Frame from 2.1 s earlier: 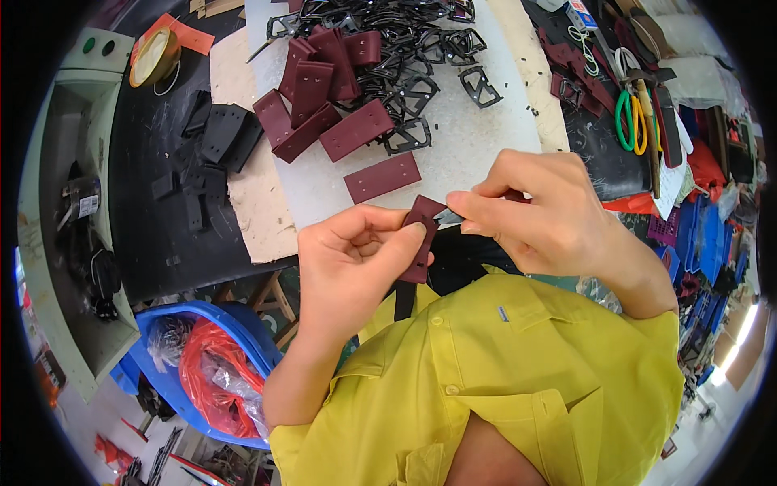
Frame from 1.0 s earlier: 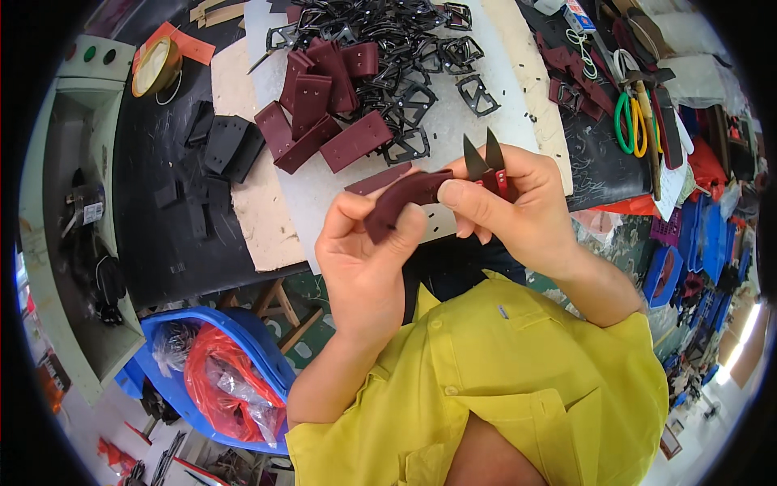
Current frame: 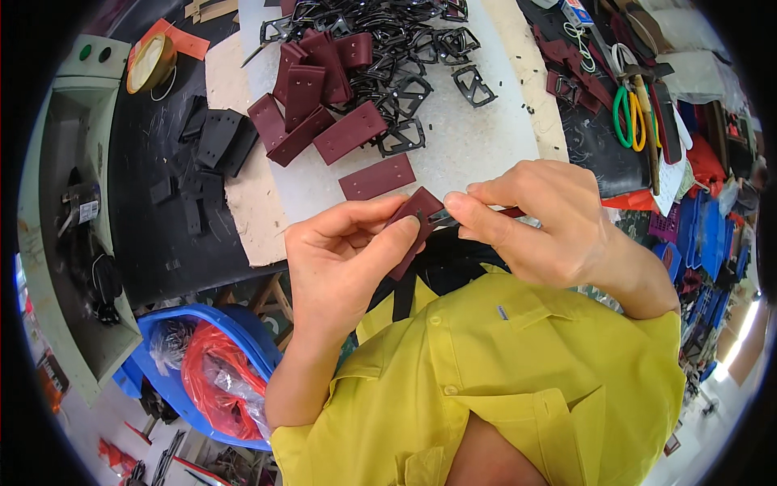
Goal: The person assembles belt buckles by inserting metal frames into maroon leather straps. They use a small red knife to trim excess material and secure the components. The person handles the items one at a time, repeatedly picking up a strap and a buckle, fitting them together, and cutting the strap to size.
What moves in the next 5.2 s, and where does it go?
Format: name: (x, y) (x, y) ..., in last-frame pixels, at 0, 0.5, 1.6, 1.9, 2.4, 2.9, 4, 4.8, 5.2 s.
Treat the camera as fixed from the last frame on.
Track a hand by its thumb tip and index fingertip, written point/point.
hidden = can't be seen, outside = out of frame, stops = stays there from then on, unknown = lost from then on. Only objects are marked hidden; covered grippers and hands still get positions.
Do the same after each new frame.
red-handled thread snips: (467, 215) (459, 198) (593, 87) (596, 93) (529, 167) (519, 217) (460, 275) (493, 272) (501, 231)
maroon leather strap with buckle: (413, 228) (369, 196) (530, 100) (552, 86) (558, 87) stops
maroon leather strap: (378, 177) (378, 177) (378, 177) (378, 177) (378, 177) (378, 177) (378, 177) (395, 200) (420, 218)
dark metal buckle frame: hidden hidden hidden hidden (455, 149) (440, 165) (407, 224) (408, 257) (429, 245)
left hand: (405, 226)/(404, 200) (361, 199)/(356, 165) (467, 143)/(484, 117) (475, 89)/(483, 68) (443, 146)/(434, 128) (433, 168)/(421, 141) (397, 224)/(385, 221) (368, 213)/(365, 189) (388, 235)/(393, 206)
right hand: (481, 228)/(464, 202) (466, 219)/(456, 187) (557, 99)/(539, 95) (565, 81)/(563, 70) (474, 155)/(485, 145) (470, 195)/(475, 164) (437, 244)/(435, 221) (437, 261)/(431, 248) (445, 253)/(445, 235)

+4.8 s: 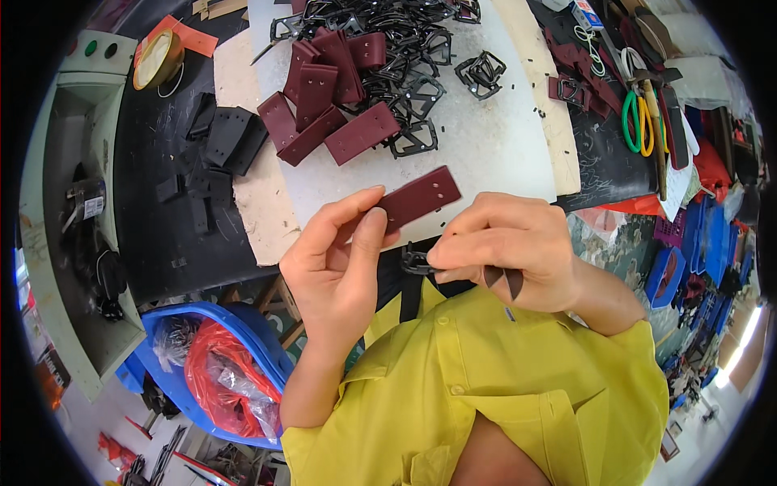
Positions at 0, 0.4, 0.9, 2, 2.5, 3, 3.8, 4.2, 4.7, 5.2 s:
red-handled thread snips: (504, 277) (513, 235) (505, 226) (513, 228) (503, 242) (500, 269) (497, 224) (504, 233) (506, 201) (493, 193)
maroon leather strap: (407, 203) (433, 222) (434, 220) (443, 202) (432, 224) (435, 232) (435, 229) (439, 240) (424, 205) (437, 216)
dark metal buckle frame: (419, 260) (440, 248) (443, 242) (450, 232) (445, 239) (446, 246) (438, 238) (443, 247) (428, 216) (437, 214)
left hand: (379, 215)/(376, 191) (400, 238)/(405, 209) (400, 226)/(409, 205) (430, 239)/(414, 199) (410, 235)/(419, 220) (417, 248)/(420, 228) (427, 252)/(408, 212) (442, 266)/(421, 214) (418, 240)/(408, 216) (430, 230)/(429, 211)
right hand: (448, 265)/(443, 252) (457, 256)/(457, 239) (458, 243)/(452, 229) (462, 241)/(461, 217) (453, 246)/(471, 226) (453, 249)/(466, 231) (444, 258)/(459, 240) (448, 256)/(466, 244) (445, 231)/(456, 215) (447, 230)/(463, 238)

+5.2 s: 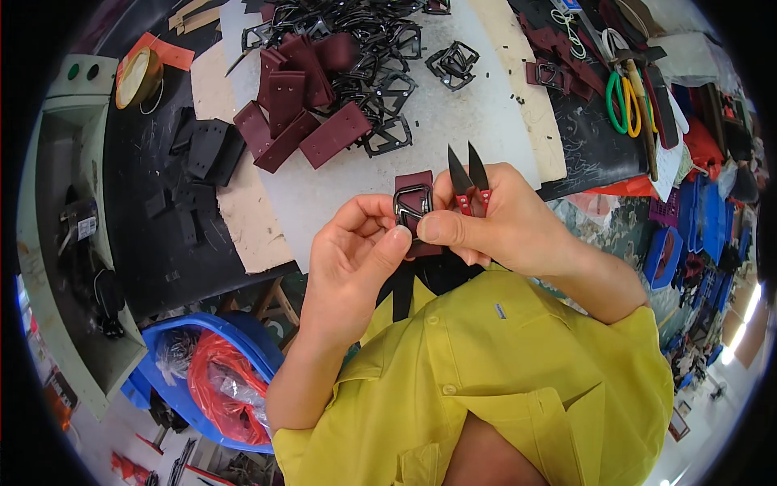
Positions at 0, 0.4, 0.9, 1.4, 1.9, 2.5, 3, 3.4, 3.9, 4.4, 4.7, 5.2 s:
red-handled thread snips: (470, 185) (475, 183) (483, 287) (481, 208) (453, 225) (441, 215) (482, 223) (493, 170) (467, 211) (485, 168) (451, 212) (492, 209)
maroon leather strap: (415, 211) (412, 202) (402, 241) (421, 241) (400, 255) (380, 230) (416, 227) (404, 193) (390, 206) (376, 185) (410, 182) (395, 194)
dark metal buckle frame: (414, 210) (412, 203) hidden hidden hidden hidden hidden hidden hidden hidden hidden (400, 180)
left hand: (407, 227)/(407, 207) (407, 227)/(402, 214) (385, 233)/(393, 215) (420, 237)/(418, 218) (399, 243)/(404, 231) (376, 223)/(378, 207) (402, 228)/(397, 209) (394, 225)/(377, 186) (369, 214)/(371, 201) (355, 206)/(356, 181) (373, 206)/(389, 173) (372, 215)/(364, 184)
right hand: (424, 226)/(443, 233) (424, 217)/(444, 220) (451, 247)/(442, 226) (433, 210)/(437, 206) (464, 234)/(445, 216) (452, 230)/(439, 201) (448, 250)/(438, 228) (436, 193)/(428, 181) (470, 224)/(458, 194) (475, 194)/(470, 167) (458, 218)/(443, 198) (449, 211)/(455, 213)

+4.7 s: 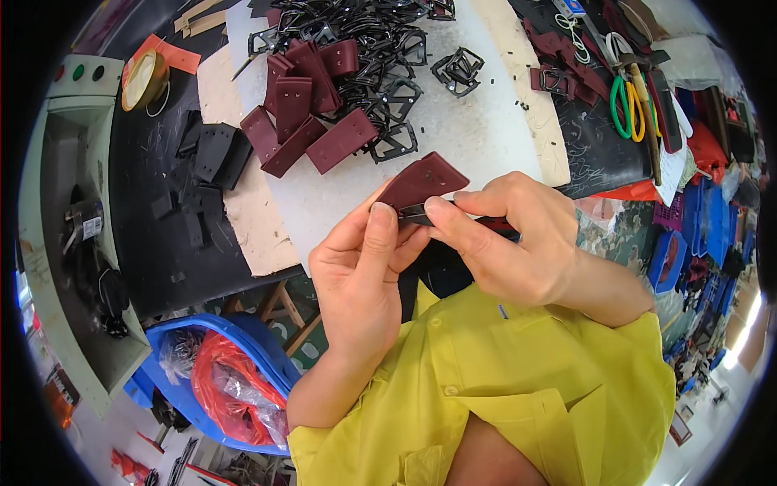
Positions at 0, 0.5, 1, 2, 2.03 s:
red-handled thread snips: (455, 219) (496, 216) (501, 173) (522, 81) (522, 79)
maroon leather strap: (415, 188) (401, 200) (418, 215) hidden hidden
dark metal buckle frame: hidden (406, 186) (421, 216) hidden hidden
dark metal buckle frame: (458, 70) (458, 70) (458, 70) (472, 59) (472, 57)
left hand: (379, 212)/(395, 179) (378, 220)/(370, 191) (388, 220)/(399, 207) (457, 64)/(468, 41) (455, 66)/(464, 40)
right hand: (462, 224)/(448, 204) (453, 218)/(460, 219) (461, 185)/(446, 207) (494, 71)/(493, 54) (485, 74)/(484, 56)

